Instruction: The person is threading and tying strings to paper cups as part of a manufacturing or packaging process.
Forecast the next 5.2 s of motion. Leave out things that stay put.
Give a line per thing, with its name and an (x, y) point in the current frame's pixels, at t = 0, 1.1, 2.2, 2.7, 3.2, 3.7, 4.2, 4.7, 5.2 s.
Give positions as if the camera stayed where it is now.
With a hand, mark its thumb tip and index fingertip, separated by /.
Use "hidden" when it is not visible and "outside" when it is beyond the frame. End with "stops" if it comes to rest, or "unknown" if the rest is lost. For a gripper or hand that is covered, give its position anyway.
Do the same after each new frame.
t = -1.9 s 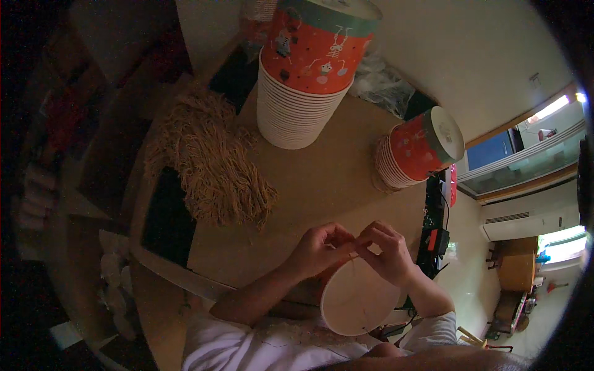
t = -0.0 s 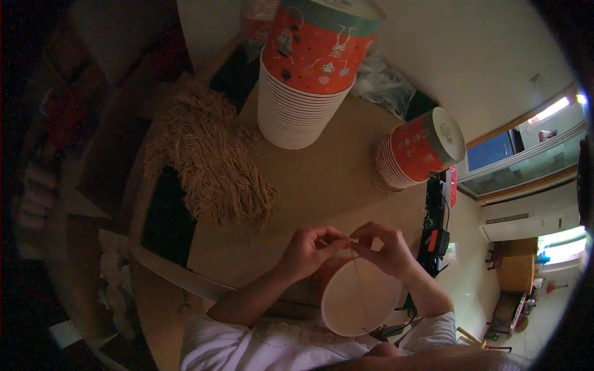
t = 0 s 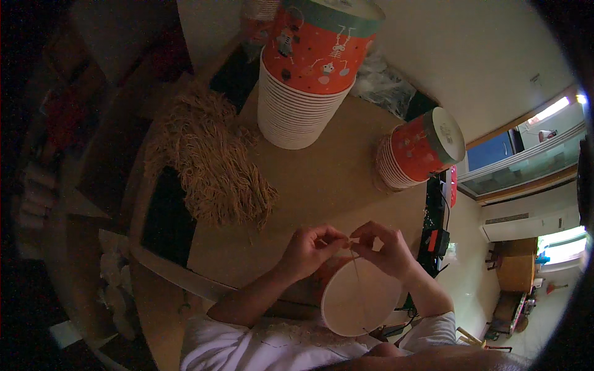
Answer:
tan twine string: (356, 273) (354, 274) (352, 273) (357, 272) (355, 268) (366, 262) (377, 256) (381, 261) (382, 257)
left hand: (341, 243)/(342, 240) (346, 249)/(341, 224) (345, 249)/(342, 246) (341, 247)/(341, 243) (340, 245)/(336, 239) (352, 247)/(349, 240) (355, 242)/(359, 232) (361, 233)/(363, 233) (362, 239)/(357, 233)
right hand: (356, 247)/(356, 242) (359, 247)/(358, 243) (358, 248)/(359, 245) (359, 246)/(360, 242) (361, 246)/(359, 243) (363, 248)/(366, 244) (377, 232)/(378, 227) stops

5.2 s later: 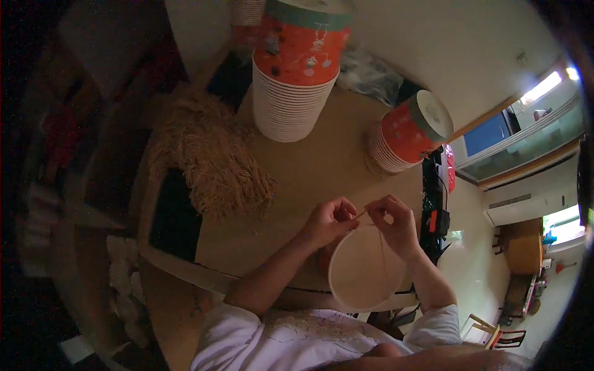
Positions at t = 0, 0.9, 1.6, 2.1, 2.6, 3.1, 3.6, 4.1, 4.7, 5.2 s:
orange printed paper cup: (365, 265) (363, 267) (363, 267) (370, 267) (368, 270) (368, 274) (371, 273) (373, 272) (373, 276) (374, 278)
tan twine string: (381, 237) (380, 217) (389, 236) (370, 221) (381, 216) (372, 232) (369, 228) (374, 226) (379, 234) (393, 257)
left hand: (359, 221)/(354, 216) (356, 219)/(356, 217) (350, 219)/(353, 220) (360, 237)/(361, 228) (357, 240)/(359, 234) (360, 241)/(357, 237) (357, 234)/(359, 236) (365, 232)/(362, 227) (364, 247)/(362, 240) (367, 243)/(367, 240)
right hand: (372, 213)/(370, 208) (379, 215)/(381, 212) (393, 219)/(394, 218) (377, 216)/(374, 210) (388, 218)/(386, 213) (384, 227)/(382, 227) (380, 225)/(377, 224) (379, 215)/(375, 213) (380, 224)/(379, 223) (372, 227)/(371, 228)

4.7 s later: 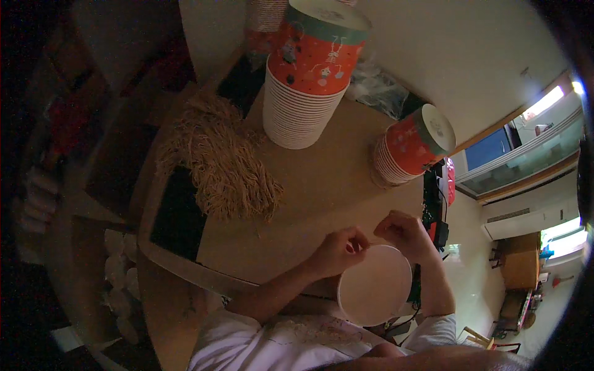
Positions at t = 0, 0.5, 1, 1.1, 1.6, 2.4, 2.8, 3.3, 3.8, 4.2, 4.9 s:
orange printed paper cup: (373, 283) (374, 285) (373, 286) (372, 287) (373, 291) (371, 292) (371, 294) (371, 296) (371, 294) (374, 291) (352, 267)
tan twine string: (381, 242) (394, 265) (394, 267) (394, 268) (396, 269) (397, 269) (396, 270) (394, 271) (394, 269) (389, 255) (380, 233)
left hand: (366, 254)/(364, 247) (368, 250)/(368, 247) (366, 241)/(367, 243) (364, 242)/(367, 245) (361, 257)/(362, 258) (358, 263)/(359, 261) (360, 259)/(361, 260) (361, 262)/(359, 260) (358, 261)/(355, 259) (361, 261)/(357, 251) (319, 244)/(315, 241)
right hand: (382, 233)/(381, 231) (374, 235)/(373, 236) (374, 236)/(372, 235) (374, 236)/(373, 235) (374, 234)/(375, 235) (376, 231)/(378, 233) (376, 235)/(377, 234) (374, 237)/(374, 238) (378, 232)/(380, 233) (381, 237)/(382, 239) (394, 236)/(392, 235)

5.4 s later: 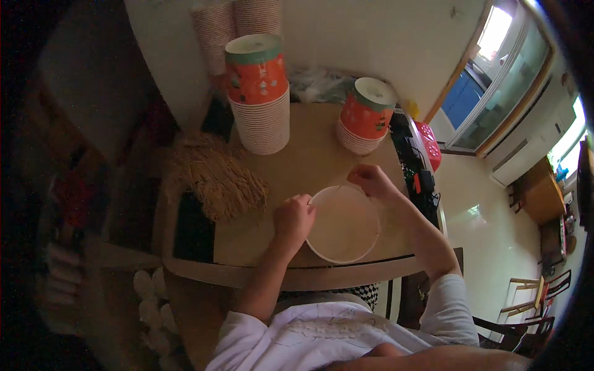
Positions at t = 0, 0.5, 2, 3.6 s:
orange printed paper cup: (343, 224) (350, 209) (376, 102) (371, 110)
left hand: (312, 206)/(307, 204) (320, 208)/(320, 201) (316, 215)/(315, 211) (314, 215)/(313, 211)
right hand: (350, 181)/(351, 184) (376, 184)/(367, 175) (404, 100)/(401, 88) (396, 132)/(391, 102)

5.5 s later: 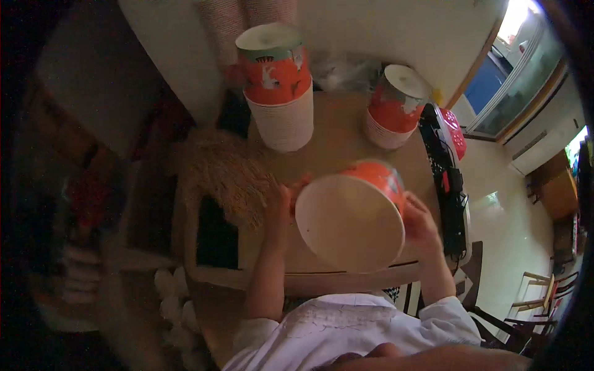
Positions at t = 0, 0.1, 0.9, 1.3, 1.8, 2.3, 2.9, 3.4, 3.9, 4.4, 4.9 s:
orange printed paper cup: (355, 215) (354, 224) (356, 221) (352, 224) (355, 227) (353, 229) (357, 237) (372, 247) (372, 247) (379, 249) (376, 212)
left hand: (301, 190)/(298, 180) (315, 214)/(317, 205) (332, 253)/(329, 238) (352, 257)/(362, 242) (360, 254)/(361, 235) (362, 254)/(365, 240) (368, 255)/(372, 242) (364, 237)/(365, 228) (366, 239)/(366, 236) (372, 255)/(373, 252) (314, 216)/(313, 213)
right hand: (409, 192)/(402, 188) (393, 222)/(384, 218) (390, 237)/(392, 218) (378, 242)/(379, 226) (377, 247)/(379, 231) (374, 251)/(374, 234) (382, 251)/(382, 238) (425, 169)/(425, 170) (423, 168)/(424, 166) (395, 251)/(392, 244) (387, 176)/(384, 172)

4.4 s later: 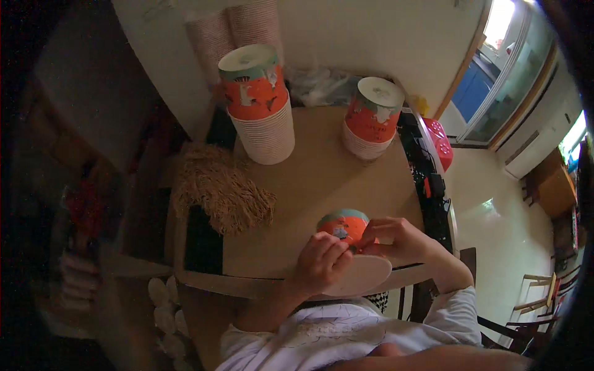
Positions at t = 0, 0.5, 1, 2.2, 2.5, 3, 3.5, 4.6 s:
orange printed paper cup: (352, 251) (354, 219) (349, 209) (349, 209) (349, 209) (349, 209) (349, 209) (356, 232)
tan twine string: hidden hidden hidden (342, 266) (341, 264) (362, 224) (349, 198) (348, 227)
left hand: (344, 258)/(344, 254) (292, 222)/(290, 218) (269, 240)/(266, 244) (337, 275)/(340, 266) (338, 272)/(337, 266) (359, 236)/(364, 216) (345, 202)/(341, 198) (330, 195)/(335, 189)
right hand: (367, 254)/(364, 247) (363, 183)/(360, 179) (361, 239)/(358, 231) (350, 276)/(348, 272) (350, 271)/(348, 268) (373, 220)/(370, 224) (355, 200)/(356, 203) (349, 207)/(349, 211)

